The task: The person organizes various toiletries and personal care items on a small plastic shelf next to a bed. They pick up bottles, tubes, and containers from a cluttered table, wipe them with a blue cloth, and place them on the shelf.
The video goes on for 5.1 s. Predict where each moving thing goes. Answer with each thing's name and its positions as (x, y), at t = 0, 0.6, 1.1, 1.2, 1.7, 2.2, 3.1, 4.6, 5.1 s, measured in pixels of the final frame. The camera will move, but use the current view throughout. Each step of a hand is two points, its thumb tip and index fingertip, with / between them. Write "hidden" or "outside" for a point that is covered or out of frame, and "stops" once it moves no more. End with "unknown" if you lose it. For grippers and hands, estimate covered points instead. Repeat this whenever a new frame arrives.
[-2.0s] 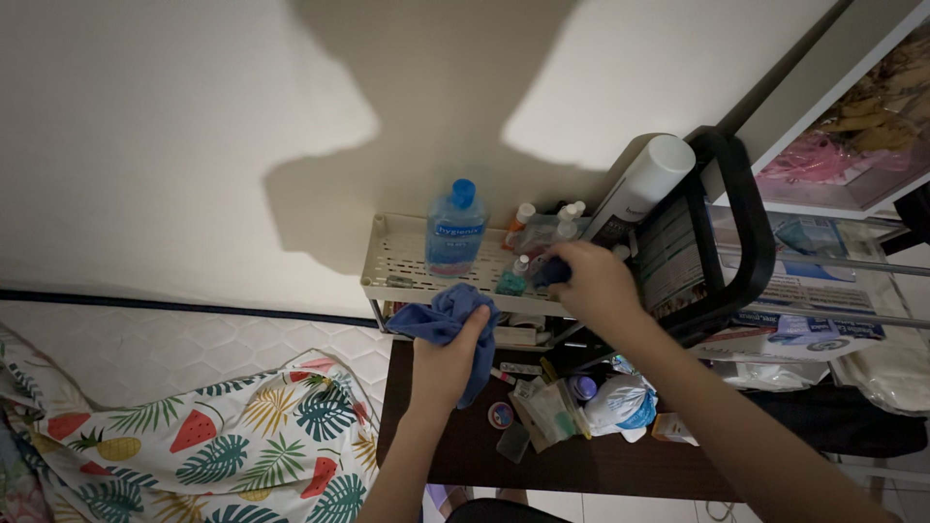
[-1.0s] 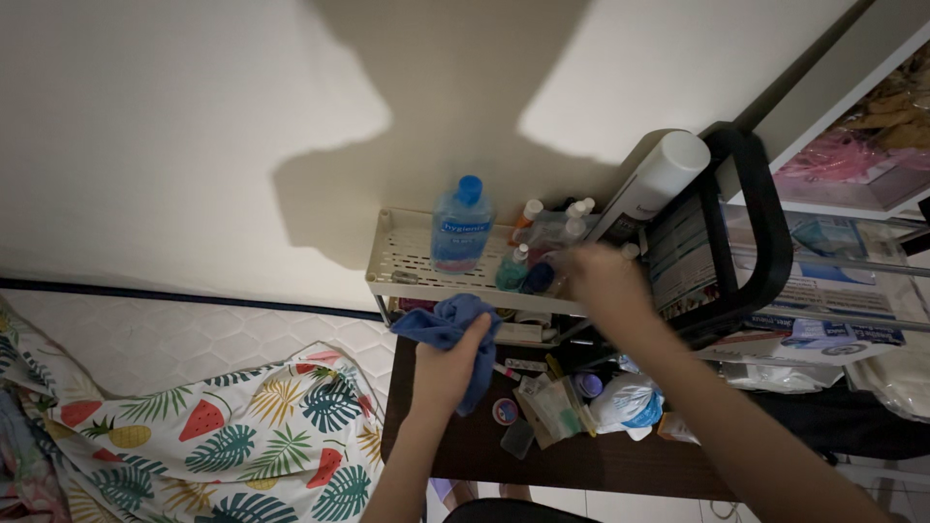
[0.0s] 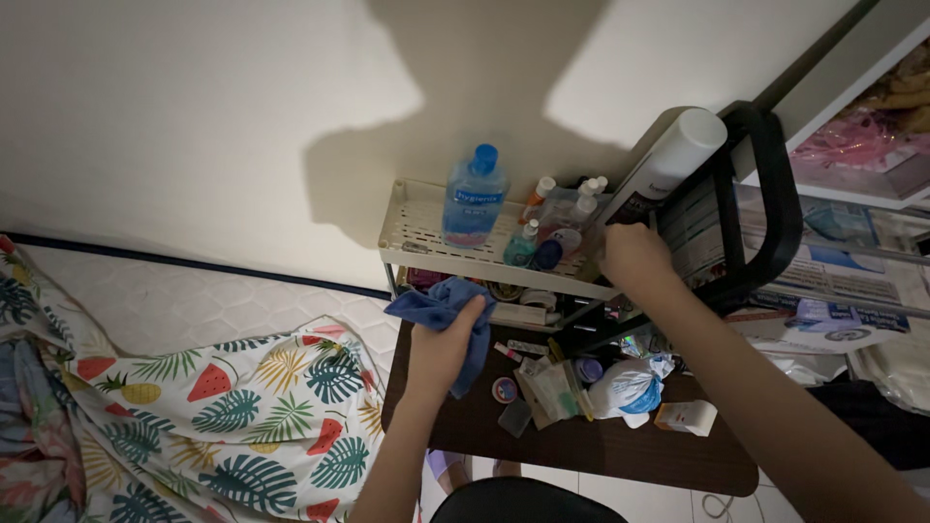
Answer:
blue cloth: (448, 312) (419, 345) (400, 407) (404, 406) (413, 407) (416, 401) (519, 338) (484, 311) (511, 323)
small pink and white tube: (507, 352) (507, 352) (496, 347) (502, 342) (526, 348) (527, 363) (595, 318) (573, 286) (576, 304)
slim clear vial: (527, 347) (527, 347) hidden hidden hidden hidden (557, 304) hidden hidden
left hand: (478, 303)/(471, 303) (442, 334)/(436, 335) (422, 395)/(416, 396) (422, 392)/(418, 394) (433, 393)/(430, 395) (435, 386)/(432, 392) (550, 341)/(539, 332) (518, 312)/(512, 307) (547, 320)/(536, 304)
right hand: (604, 258)/(611, 250) (529, 364)/(529, 359) (506, 367)/(509, 359) (506, 362)/(511, 356) (530, 361)/(533, 355) (532, 384)/(533, 375) (558, 318)/(557, 312) (571, 296)/(571, 278) (555, 287)/(527, 291)

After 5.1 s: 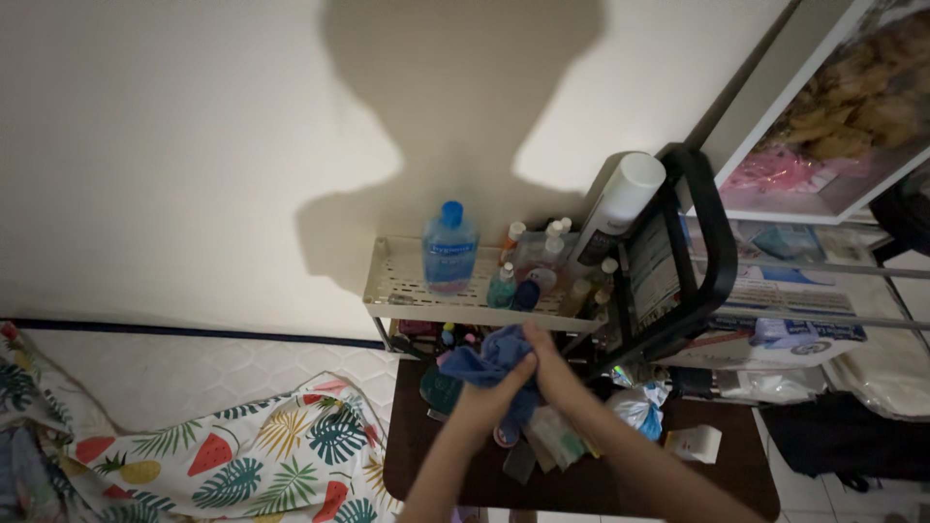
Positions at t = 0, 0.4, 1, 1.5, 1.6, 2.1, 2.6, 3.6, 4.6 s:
blue cloth: (494, 365) (469, 371) (434, 375) (443, 374) (443, 374) (441, 374) (424, 374) (453, 366) (350, 434)
small pink and white tube: (553, 343) (554, 357) (557, 381) hidden hidden hidden (543, 377) (577, 256) (399, 281)
left hand: (527, 359)/(517, 343) (496, 362)/(482, 356) (453, 362)/(447, 356) (463, 365)/(453, 351) (463, 363)/(454, 349) (461, 363)/(455, 346) (445, 364)/(436, 356) (478, 360)/(470, 351) (369, 415)/(361, 410)
right hand: (533, 326)/(509, 331) (505, 375)/(481, 363) (562, 390)/(557, 373) (602, 300)/(608, 290) (603, 302)/(615, 284) (609, 309)/(620, 283) (559, 373)/(553, 366) (579, 254)/(578, 244) (401, 289)/(392, 278)

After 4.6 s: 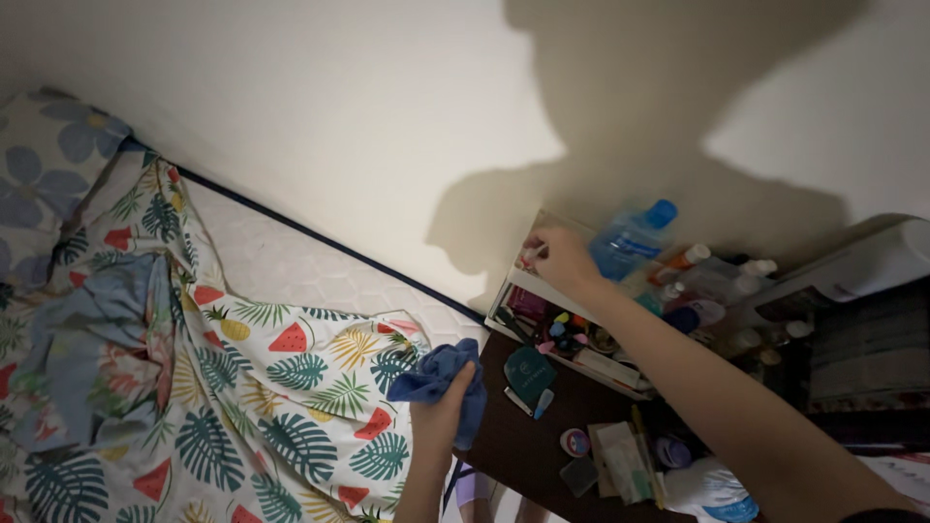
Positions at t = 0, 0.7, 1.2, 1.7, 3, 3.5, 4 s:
blue cloth: (445, 378) (462, 368) (463, 366) (487, 283) (418, 353) (497, 413) (541, 483)
small pink and white tube: (533, 253) (525, 260) (520, 258) (540, 231) (556, 230) stops
left hand: (470, 369)/(459, 361) (491, 360)/(484, 356) (491, 359)/(481, 356) (516, 285)/(495, 271) (437, 341)/(424, 336) (522, 405)/(503, 390) (570, 470)/(548, 454)
right hand: (533, 261)/(527, 247) (521, 273)/(526, 242) (518, 264)/(519, 257) (536, 232)/(539, 232) (612, 427)/(618, 392) (680, 495)/(661, 477) (726, 499)/(704, 481)

